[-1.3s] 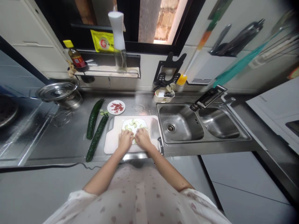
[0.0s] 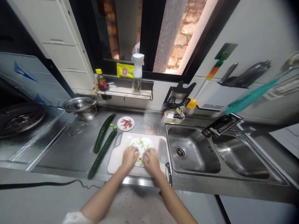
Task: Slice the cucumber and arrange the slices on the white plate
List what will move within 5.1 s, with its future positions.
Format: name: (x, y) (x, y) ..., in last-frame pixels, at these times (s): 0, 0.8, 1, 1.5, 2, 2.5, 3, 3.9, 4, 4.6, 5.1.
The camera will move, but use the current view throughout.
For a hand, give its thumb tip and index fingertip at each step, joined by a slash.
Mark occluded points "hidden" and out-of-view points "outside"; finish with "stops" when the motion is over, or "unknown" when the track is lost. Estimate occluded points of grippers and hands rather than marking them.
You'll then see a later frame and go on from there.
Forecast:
left hand: (137, 152)/(138, 152) (127, 127)/(127, 126) (128, 125)/(127, 125) (131, 125)/(129, 124) (128, 124)/(128, 124) (131, 127)/(130, 127) (133, 133)/(133, 135) (134, 141)/(134, 143) (134, 142)/(134, 143) (129, 145)/(129, 145) (130, 146)/(130, 144)
right hand: (145, 156)/(143, 156) (149, 155)/(147, 155) (150, 155)/(148, 156) (152, 157)/(150, 158) (152, 156)/(149, 157) (149, 152)/(147, 153) (144, 140)/(142, 141) (138, 142)/(137, 143) (138, 142)/(137, 143) (134, 146)/(135, 147) (134, 147)/(134, 147)

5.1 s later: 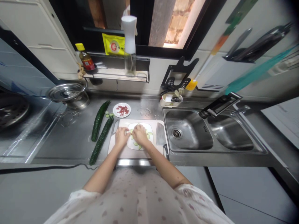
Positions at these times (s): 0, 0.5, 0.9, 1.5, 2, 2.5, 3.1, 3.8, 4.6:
left hand: (129, 132)/(128, 131) (130, 133)/(130, 131) (131, 133)/(130, 131) (129, 132)/(129, 130) (130, 133)/(130, 131) (130, 132)/(129, 130) (125, 132)/(125, 130) (123, 139)/(122, 136) (129, 143)/(128, 141)
right hand: (133, 132)/(133, 133) (133, 133)/(133, 133) (133, 133)/(134, 133) (135, 132)/(135, 132) (133, 132)/(134, 132) (135, 131)/(135, 131) (151, 129)/(150, 129) (155, 144)/(154, 141) (151, 145)/(152, 141)

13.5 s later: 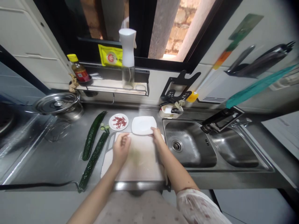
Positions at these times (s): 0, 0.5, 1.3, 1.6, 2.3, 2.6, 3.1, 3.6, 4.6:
long cucumber with cut end: (93, 161) (93, 161) (93, 161) (93, 161) (93, 161) (93, 161) (96, 152) (95, 151) (109, 166)
black-handled kitchen knife: (164, 168) (164, 168) (164, 168) (164, 168) (164, 168) (164, 168) (163, 159) stops
left hand: (128, 140)/(128, 136) (133, 131)/(133, 129) (132, 130)/(132, 129) (132, 130)/(132, 129) (134, 132)/(131, 127) (127, 138)/(126, 132) (103, 145)/(100, 137) (102, 146)/(99, 137) (123, 162)/(127, 150)
right hand: (151, 128)/(151, 126) (150, 127)/(150, 126) (149, 128)/(153, 127) (149, 128)/(153, 127) (152, 130)/(156, 127) (160, 145)/(160, 143) (164, 162)/(166, 159) (163, 164)/(166, 159) (162, 165)/(166, 160)

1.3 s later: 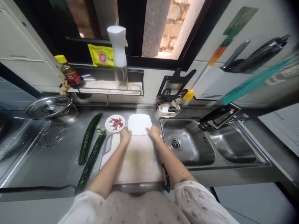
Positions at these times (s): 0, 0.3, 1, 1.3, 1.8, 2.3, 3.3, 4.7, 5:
long cucumber with cut end: (91, 163) (91, 163) (91, 163) (91, 163) (92, 155) (92, 155) (106, 170) (109, 166) (109, 167)
black-handled kitchen knife: (162, 165) (162, 165) (162, 165) (162, 165) (161, 160) (161, 161) (160, 159) (159, 161) (162, 159)
left hand: (130, 131)/(130, 130) (130, 131)/(129, 130) (131, 133)/(128, 128) (125, 139)/(122, 133) (100, 148)/(96, 140) (99, 149)/(95, 140) (120, 164)/(124, 153) (125, 163)/(127, 151) (128, 162)/(129, 152)
right hand: (146, 128)/(151, 127) (146, 128)/(151, 127) (150, 130)/(153, 127) (157, 145)/(158, 143) (162, 163)/(164, 160) (162, 165)/(164, 159) (161, 165)/(164, 160) (162, 166)/(162, 164) (160, 159)/(160, 159)

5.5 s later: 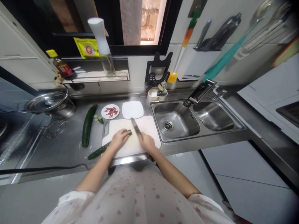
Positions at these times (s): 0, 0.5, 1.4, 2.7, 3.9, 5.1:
black-handled kitchen knife: (138, 131) (133, 131) (132, 131) stops
right hand: (140, 136)/(140, 136) (137, 136)/(137, 136) (137, 138)/(137, 137) (136, 138)/(136, 137) (135, 136)/(134, 136) (134, 137)/(133, 136)

